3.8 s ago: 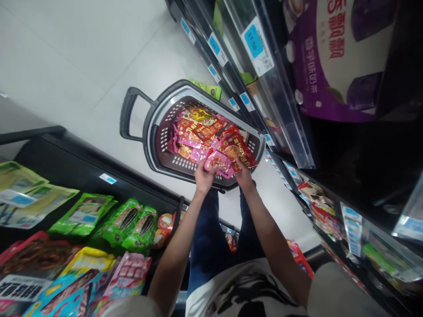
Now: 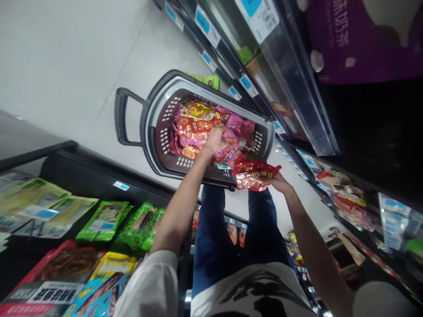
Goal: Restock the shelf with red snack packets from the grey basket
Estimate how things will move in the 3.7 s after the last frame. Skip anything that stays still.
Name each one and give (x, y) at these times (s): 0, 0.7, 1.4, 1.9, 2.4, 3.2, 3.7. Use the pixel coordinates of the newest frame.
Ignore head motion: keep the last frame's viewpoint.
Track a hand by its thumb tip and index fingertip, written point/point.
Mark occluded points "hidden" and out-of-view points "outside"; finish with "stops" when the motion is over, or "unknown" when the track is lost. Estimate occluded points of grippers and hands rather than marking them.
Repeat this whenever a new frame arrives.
bunch of red snack packets: (251, 173) (250, 189) hidden hidden hidden outside hidden
long red snack packet: (258, 175) (259, 194) hidden hidden hidden hidden hidden
bunch of pink snack packets: (227, 144) (233, 130) outside hidden hidden outside hidden
single pink snack packet: (237, 161) (234, 177) outside hidden hidden outside hidden
left hand: (230, 140)/(231, 137) (234, 137)/(240, 131) unknown
right hand: (258, 179)/(257, 170) (259, 197)/(257, 187) unknown

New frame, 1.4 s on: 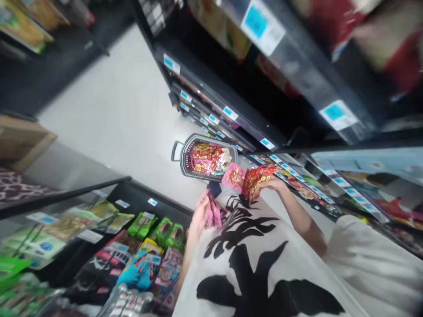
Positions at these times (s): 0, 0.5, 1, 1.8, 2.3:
bunch of red snack packets: (255, 181) (286, 200) (319, 224) (349, 263) hidden
bunch of pink snack packets: (213, 211) (234, 224) (262, 240) (335, 284) (379, 286)
single pink snack packet: (233, 177) (263, 183) (298, 201) (334, 243) hidden
right hand: (260, 186)/(256, 181) (287, 209)/(284, 205) (317, 232)/(310, 226) (348, 269)/(341, 260) unknown

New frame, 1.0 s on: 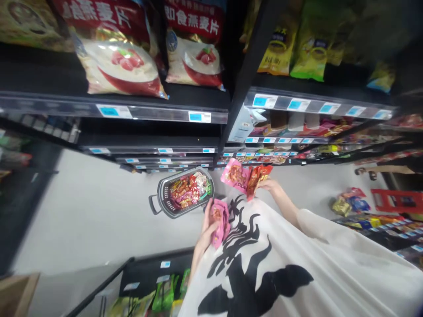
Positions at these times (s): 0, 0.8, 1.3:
bunch of red snack packets: (257, 179) (313, 188) hidden
bunch of pink snack packets: (219, 220) (292, 211) (309, 189)
single pink snack packet: (235, 174) (294, 182) hidden
left hand: (221, 219)/(213, 201) (296, 210)/(282, 203) (314, 192)/(306, 183)
right hand: (257, 186)/(256, 184) (313, 192)/(309, 190) unknown

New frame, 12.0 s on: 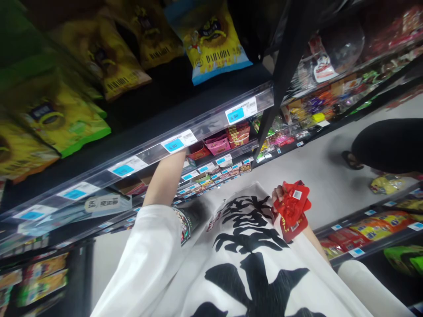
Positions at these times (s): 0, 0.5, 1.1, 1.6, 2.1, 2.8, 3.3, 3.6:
bunch of red snack packets: hidden (277, 177) (251, 167) (241, 178) (250, 188) (283, 177) (283, 176) (289, 176)
long red snack packet: hidden hidden (261, 171) (248, 192) (250, 211) (239, 210) (260, 220) (262, 203)

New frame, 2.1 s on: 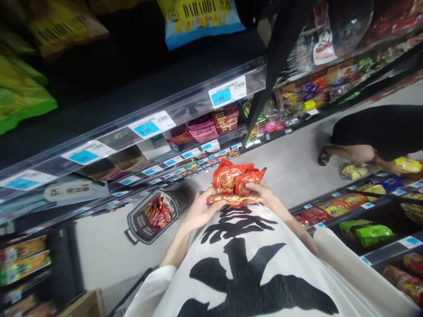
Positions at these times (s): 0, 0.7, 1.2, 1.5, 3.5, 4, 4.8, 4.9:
bunch of red snack packets: (235, 177) (268, 166) (268, 165) (273, 166) (258, 173) (233, 190) (238, 181) (238, 181)
long red snack packet: (233, 200) (222, 198) (242, 209) (245, 193) hidden hidden hidden hidden
left hand: (225, 199)/(218, 201) (216, 205)/(210, 193) (239, 219)/(248, 215) (237, 192)/(242, 193) (226, 131)/(224, 123) (224, 193)/(218, 193) (219, 189)/(209, 171) (216, 189)/(200, 169)
right hand: (243, 184)/(241, 173) (267, 170)/(269, 169) (269, 169)/(270, 167) (274, 171)/(276, 168) (262, 178)/(263, 171) (243, 194)/(237, 181) (253, 173)/(253, 170) (255, 172)/(253, 170)

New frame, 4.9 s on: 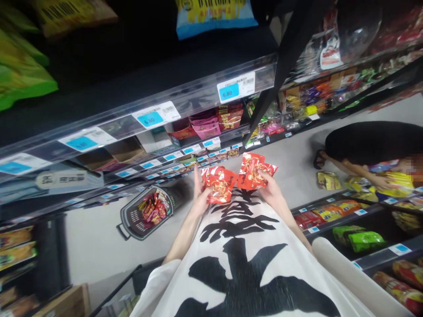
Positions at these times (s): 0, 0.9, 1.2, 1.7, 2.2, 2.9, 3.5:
bunch of red snack packets: (238, 179) (219, 179) (222, 181) (219, 188) (218, 188) (224, 174) (235, 184)
left hand: (216, 186)/(200, 165) (223, 192)/(218, 186) (217, 191)/(213, 187) (213, 194)/(208, 166) (224, 196)/(219, 173) (228, 181)/(215, 157) (243, 192)/(228, 160)
right hand: (256, 171)/(253, 169) (210, 180)/(214, 171) (227, 172)/(232, 164) (215, 190)/(207, 169) (212, 186)/(210, 154) (215, 172)/(222, 157) (236, 190)/(233, 181)

